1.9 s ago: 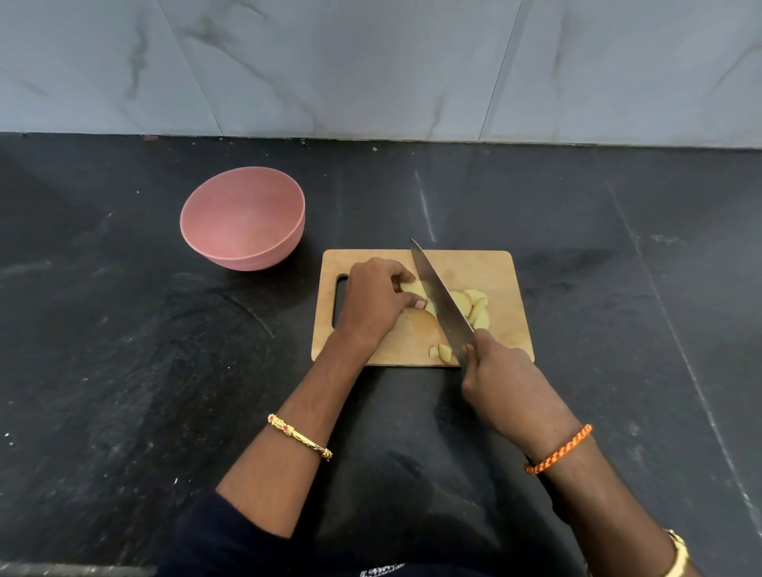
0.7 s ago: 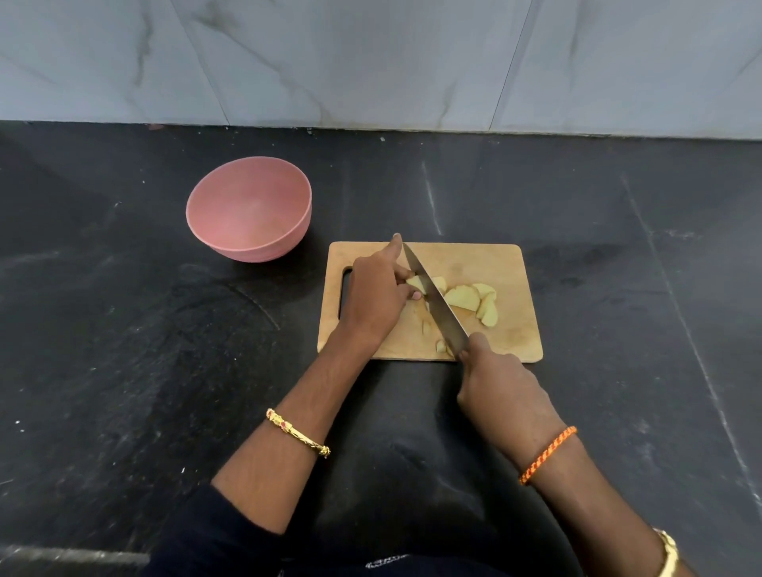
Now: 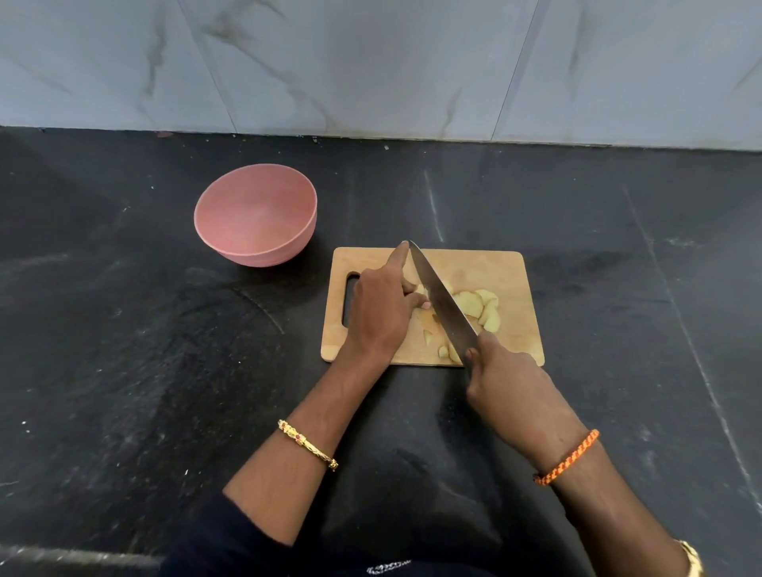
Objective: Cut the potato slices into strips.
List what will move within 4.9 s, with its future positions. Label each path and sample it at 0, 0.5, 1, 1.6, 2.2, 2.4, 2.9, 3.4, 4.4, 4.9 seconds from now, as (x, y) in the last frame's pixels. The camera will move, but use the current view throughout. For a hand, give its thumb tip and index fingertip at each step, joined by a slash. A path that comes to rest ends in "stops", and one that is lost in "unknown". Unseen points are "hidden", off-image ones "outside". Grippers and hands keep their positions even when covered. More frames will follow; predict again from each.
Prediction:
kitchen knife: (454, 319) (443, 325) (470, 331) (492, 320) (473, 333) (452, 346) (456, 339) (453, 349) (533, 337) (525, 337)
cut potato slices and pieces: (421, 292) (422, 294) (423, 296) (428, 298) (418, 304) (413, 302) (417, 305) (412, 299) (427, 286) (428, 306)
left hand: (428, 293)/(403, 235) (407, 291)/(387, 237) (408, 291)/(397, 250) (425, 300)/(427, 268) (410, 302)/(409, 282) (410, 298)/(411, 286) (416, 303)/(409, 291) (413, 297)/(408, 288) (421, 268)/(420, 266) (432, 287)/(417, 279)
right hand: (468, 358)/(466, 356) (458, 370)/(456, 366) (483, 369)/(485, 380) (499, 350)/(503, 366) (483, 364)/(483, 377) (465, 379)/(463, 383) (467, 374)/(469, 378) (474, 407)/(470, 384) (543, 365)/(540, 386) (532, 367)/(524, 381)

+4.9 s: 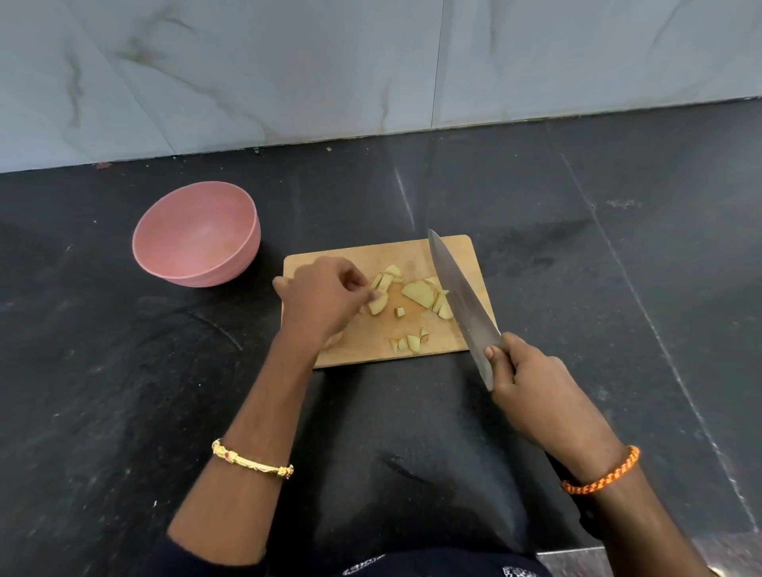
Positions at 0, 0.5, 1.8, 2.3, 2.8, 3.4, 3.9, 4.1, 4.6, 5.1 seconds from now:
kitchen knife: (472, 318) (423, 340) (401, 323) (397, 323) (412, 336) (398, 334) (462, 304) (460, 309) (483, 298) (463, 312)
cut potato slices and pieces: (379, 301) (376, 302) (374, 300) (370, 302) (370, 302) (383, 295) (401, 296) (401, 296) (421, 290) (414, 293)
left hand: (380, 282)/(366, 276) (370, 299)/(379, 292) (371, 296)/(363, 266) (362, 297)/(353, 269) (365, 298)/(343, 273) (359, 298)/(343, 269) (451, 389)/(447, 366) (438, 377)/(444, 366) (421, 290)/(424, 263) (416, 284)/(412, 268)
right hand: (480, 345)/(477, 360) (445, 370)/(451, 384) (420, 352)/(423, 359) (412, 350)/(419, 361) (427, 368)/(434, 377) (413, 363)/(419, 370) (471, 327)/(476, 350) (470, 329)/(476, 355) (493, 324)/(503, 353) (477, 340)/(481, 353)

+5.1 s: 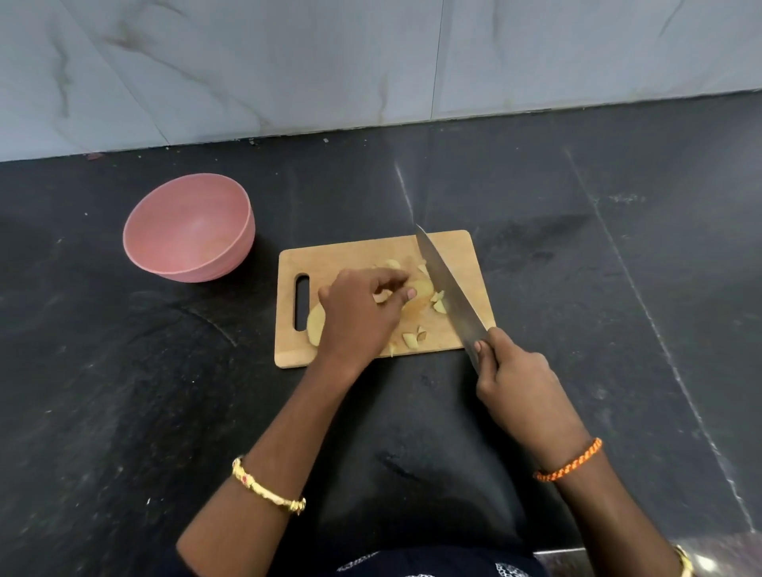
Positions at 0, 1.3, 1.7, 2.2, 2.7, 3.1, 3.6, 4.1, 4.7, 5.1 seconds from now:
kitchen knife: (461, 309) (466, 337) (462, 335) (444, 332) (464, 329) (443, 335) (464, 338) (441, 336) (457, 331) (443, 336)
cut potato slices and pieces: (411, 290) (415, 310) (413, 312) (409, 314) (405, 313) (403, 317) (405, 313) (395, 313) (402, 310) (396, 313)
left hand: (413, 281)/(410, 264) (427, 318)/(415, 300) (423, 316)/(416, 298) (411, 308)/(407, 295) (411, 314)/(400, 301) (401, 314)/(398, 304) (404, 314)/(401, 306) (401, 310)/(384, 306) (406, 313)/(391, 297) (403, 312)/(381, 289)
right hand: (474, 338)/(479, 352) (485, 374)/(488, 395) (480, 366)/(480, 382) (462, 365)/(466, 377) (485, 357)/(496, 382) (462, 363)/(473, 380) (490, 368)/(497, 388) (461, 367)/(470, 376) (481, 359)/(487, 373) (468, 364)/(473, 371)

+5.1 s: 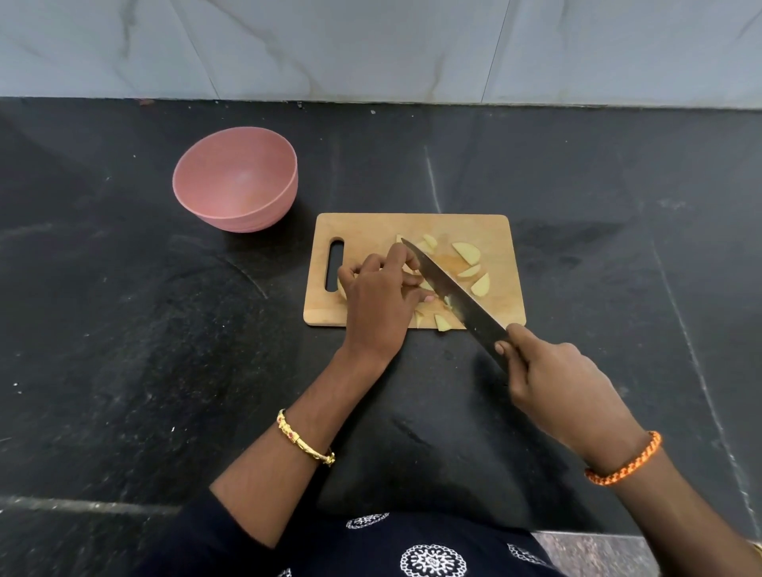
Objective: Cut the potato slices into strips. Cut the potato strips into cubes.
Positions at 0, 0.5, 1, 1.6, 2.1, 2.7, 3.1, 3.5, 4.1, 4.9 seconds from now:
kitchen knife: (473, 313) (474, 306) (477, 312) (489, 318) (489, 295) (511, 287) (521, 278) (528, 279) (539, 286) (542, 325)
cut potato slices and pieces: (429, 285) (435, 284) (439, 285) (440, 283) (442, 278) (447, 271) (456, 268) (441, 255) (473, 254) (477, 271)
left hand: (434, 286)/(416, 260) (428, 281)/(423, 252) (438, 281)/(433, 264) (435, 279)/(433, 252) (437, 263)/(436, 257) (460, 305)/(451, 268) (484, 307)/(451, 245) (441, 258)/(411, 220) (476, 240)/(488, 226) (478, 286)/(484, 283)
right hand: (496, 342)/(498, 350) (496, 335)/(500, 345) (496, 345)/(497, 352) (510, 338)/(518, 352) (506, 323)/(505, 337) (529, 323)/(529, 344) (540, 311)/(547, 339) (542, 310)/(550, 334) (553, 317)/(557, 344) (555, 358)/(556, 387)

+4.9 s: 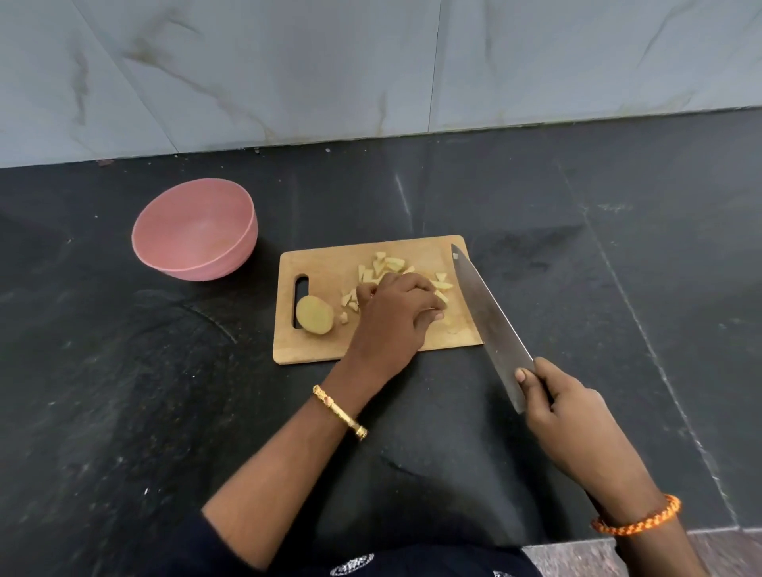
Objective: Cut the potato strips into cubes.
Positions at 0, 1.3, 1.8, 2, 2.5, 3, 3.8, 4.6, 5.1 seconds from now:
kitchen knife: (500, 338) (477, 339) (473, 315) (466, 306) (470, 301) (451, 285) (444, 311) (449, 316) (450, 332)
cut potato slices and pieces: (436, 293) (425, 290) (437, 292) (435, 291) (440, 301) (420, 298) (420, 317) stops
left hand: (438, 306)/(444, 303) (424, 303)/(429, 296) (438, 309)/(438, 302) (440, 309)/(438, 302) (450, 314)/(449, 303) (419, 312)/(416, 302) (417, 324)/(404, 285) (419, 320)/(414, 306) (419, 318)/(414, 308)
right hand: (515, 369)/(520, 398) (495, 372)/(504, 397) (493, 345)/(496, 373) (486, 333)/(486, 359) (488, 327)/(486, 352) (470, 307)/(475, 337) (468, 334)/(468, 348) (471, 341)/(473, 356) (473, 364)/(475, 364)

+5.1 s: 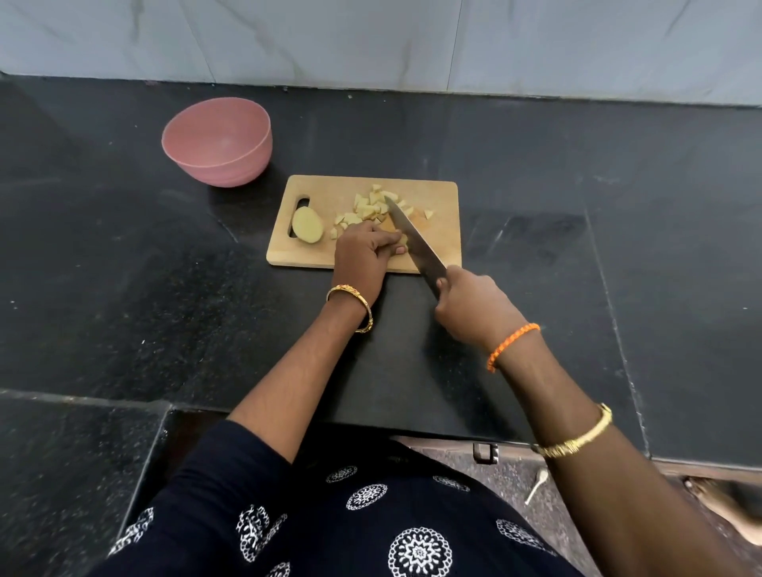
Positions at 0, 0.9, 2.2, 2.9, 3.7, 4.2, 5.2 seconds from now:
kitchen knife: (424, 255) (418, 261) (412, 262) (420, 241) (441, 242) (452, 243) (444, 217)
cut potato slices and pieces: (401, 240) (391, 241) (378, 231) (380, 228) (388, 214) (402, 215) (363, 205)
left hand: (399, 242)/(398, 234) (388, 243)/(387, 236) (385, 240)/(386, 231) (399, 248)/(395, 238) (405, 243)/(393, 219) (421, 208)/(419, 204) (343, 151)/(346, 159)
right hand: (438, 284)/(442, 290) (429, 289)/(435, 296) (427, 292)/(433, 294) (430, 268)/(435, 276) (458, 272)/(462, 290) (468, 266)/(468, 290) (455, 237)/(454, 264)

